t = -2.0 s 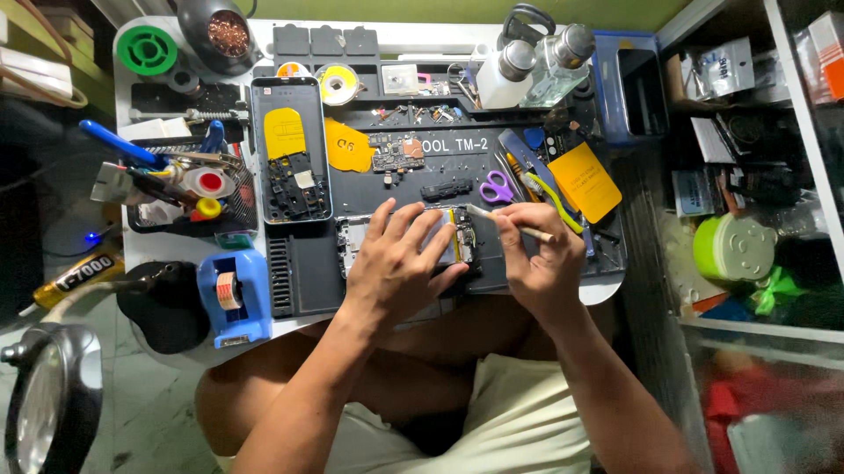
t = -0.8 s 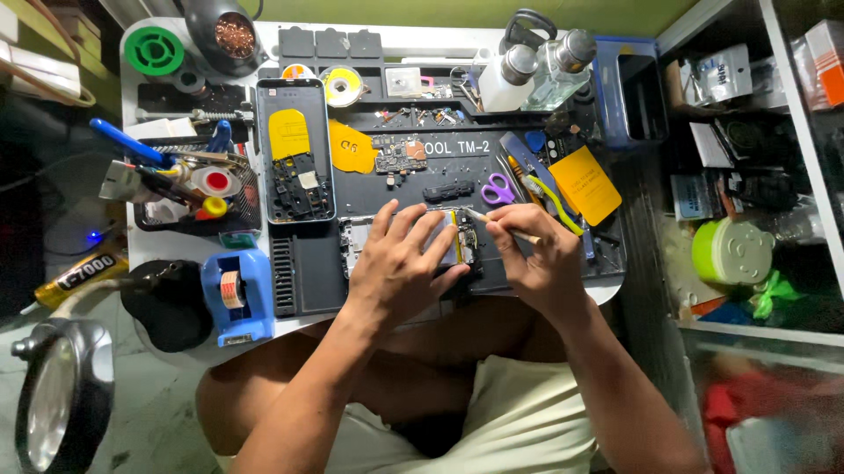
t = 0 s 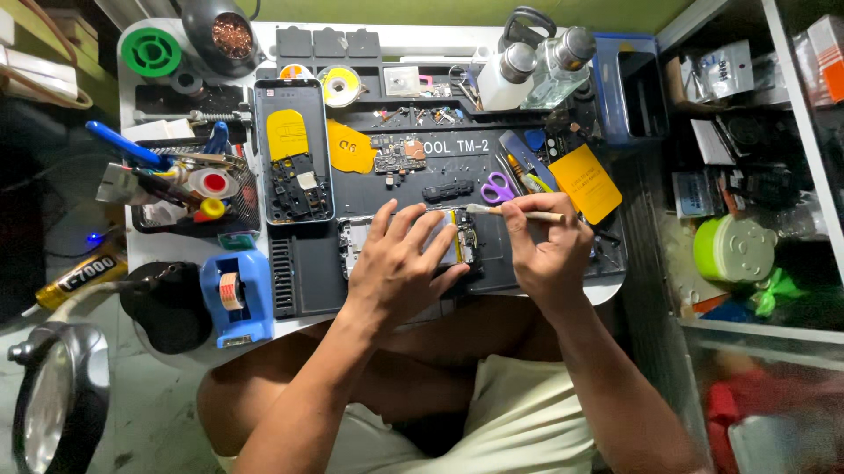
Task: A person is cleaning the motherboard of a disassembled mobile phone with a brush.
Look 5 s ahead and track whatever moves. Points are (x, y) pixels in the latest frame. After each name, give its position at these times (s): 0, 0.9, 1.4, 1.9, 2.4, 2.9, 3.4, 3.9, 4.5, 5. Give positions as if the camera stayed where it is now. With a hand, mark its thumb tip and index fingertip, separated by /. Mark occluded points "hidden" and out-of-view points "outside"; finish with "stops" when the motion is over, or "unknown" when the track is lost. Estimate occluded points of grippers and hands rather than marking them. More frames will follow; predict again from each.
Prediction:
small wooden-handled brush: (516, 213) (504, 227) (505, 235) (505, 237) (505, 238) (508, 249) (507, 241) (513, 229) (516, 225) (505, 237)
right hand: (507, 203)/(517, 208) (490, 221)/(499, 226) (494, 229)/(498, 233) (496, 235)/(501, 239) (494, 236)/(503, 243) (494, 247)/(504, 254) (493, 239)/(501, 247) (507, 220)/(520, 226) (509, 214)/(524, 222) (489, 229)/(497, 232)

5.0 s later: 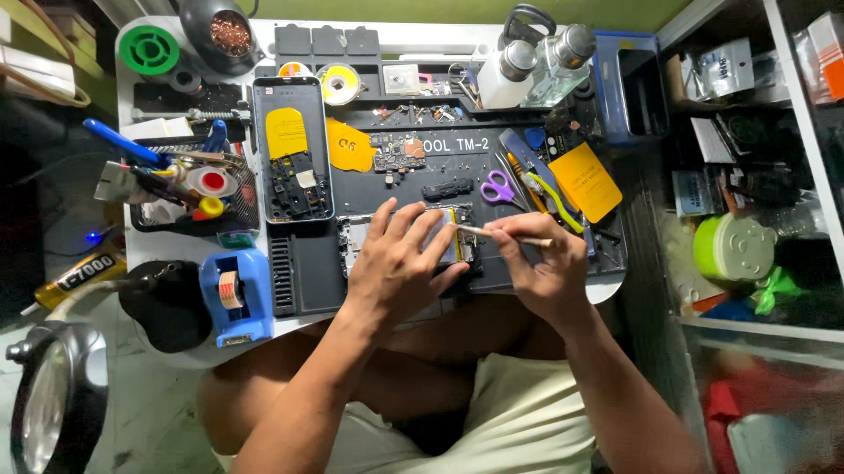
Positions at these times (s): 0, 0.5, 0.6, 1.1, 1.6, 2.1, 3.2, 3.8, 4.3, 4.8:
right hand: (489, 229)/(497, 231) (492, 230)/(498, 236) (497, 225)/(503, 231) (497, 224)/(502, 228) (496, 219)/(504, 224) (498, 226)/(502, 230) (489, 248)/(496, 251) (498, 230)/(505, 230) (487, 247)/(491, 251) (488, 241)/(487, 245)

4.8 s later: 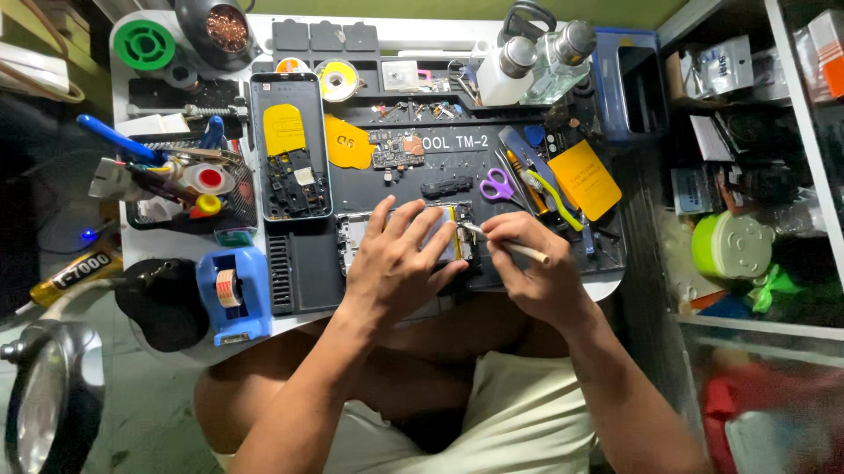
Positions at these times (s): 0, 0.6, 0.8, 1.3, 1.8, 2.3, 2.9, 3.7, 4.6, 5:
small wooden-handled brush: (505, 242) (505, 245) (505, 245) (504, 246) (505, 247) (505, 251) (521, 229) (510, 241) (511, 239) (519, 225)
right hand: (488, 240)/(486, 243) (487, 240)/(488, 247) (486, 240)/(486, 251) (485, 243)/(485, 251) (485, 246)/(485, 251) (485, 250)/(486, 255) (508, 229)/(513, 229) (493, 239)/(498, 242) (490, 235)/(494, 241) (503, 218)/(508, 220)

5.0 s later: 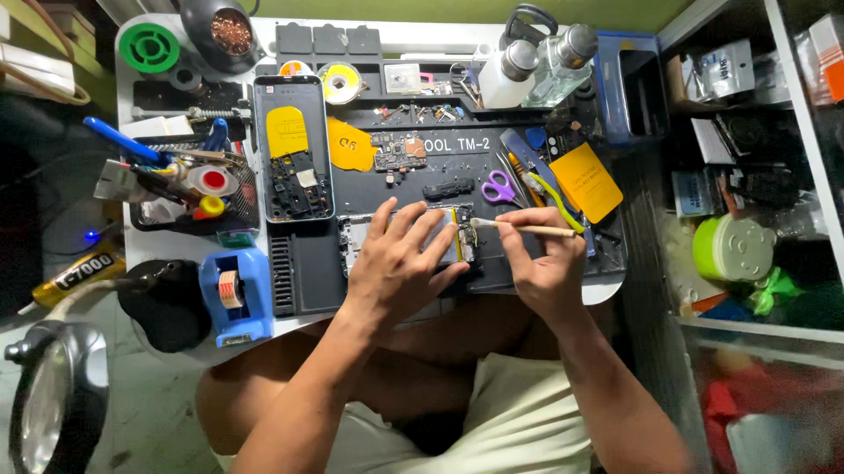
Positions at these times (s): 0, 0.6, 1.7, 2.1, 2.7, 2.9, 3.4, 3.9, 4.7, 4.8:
small wooden-handled brush: (521, 228) (514, 231) (513, 230) (507, 218) stops
right hand: (504, 220)/(510, 223) (489, 226)/(498, 227) (490, 225)/(498, 227) (488, 214)/(493, 217) (491, 212)/(497, 217) (490, 213)/(493, 217) (488, 212)/(493, 216) (483, 213)/(487, 216) (489, 217)/(487, 220) (481, 216)/(481, 218)

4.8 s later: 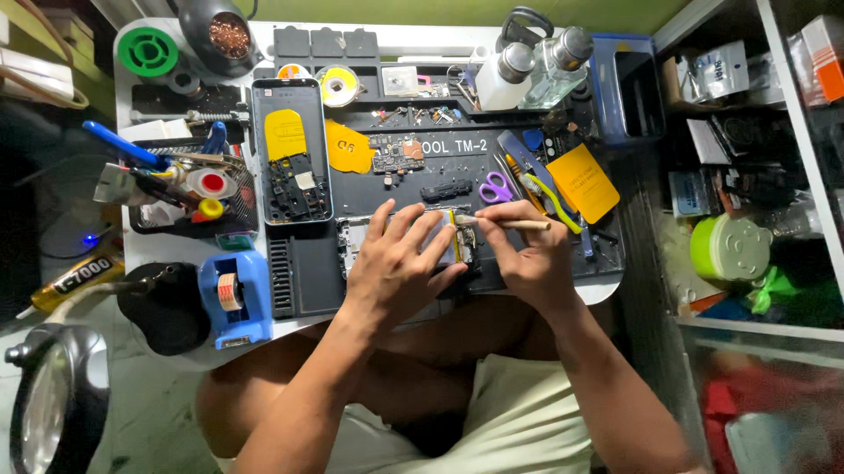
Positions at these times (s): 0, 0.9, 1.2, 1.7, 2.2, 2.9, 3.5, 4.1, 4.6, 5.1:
small wooden-handled brush: (502, 222) (506, 223) (506, 222) (505, 220) (506, 223) (519, 212) (514, 213) stops
right hand: (479, 217)/(480, 219) (480, 217)/(482, 218) (486, 218)/(488, 219) (484, 213)/(484, 213) (482, 218)/(482, 218) (502, 205)/(503, 204) (494, 206)/(496, 207) stops

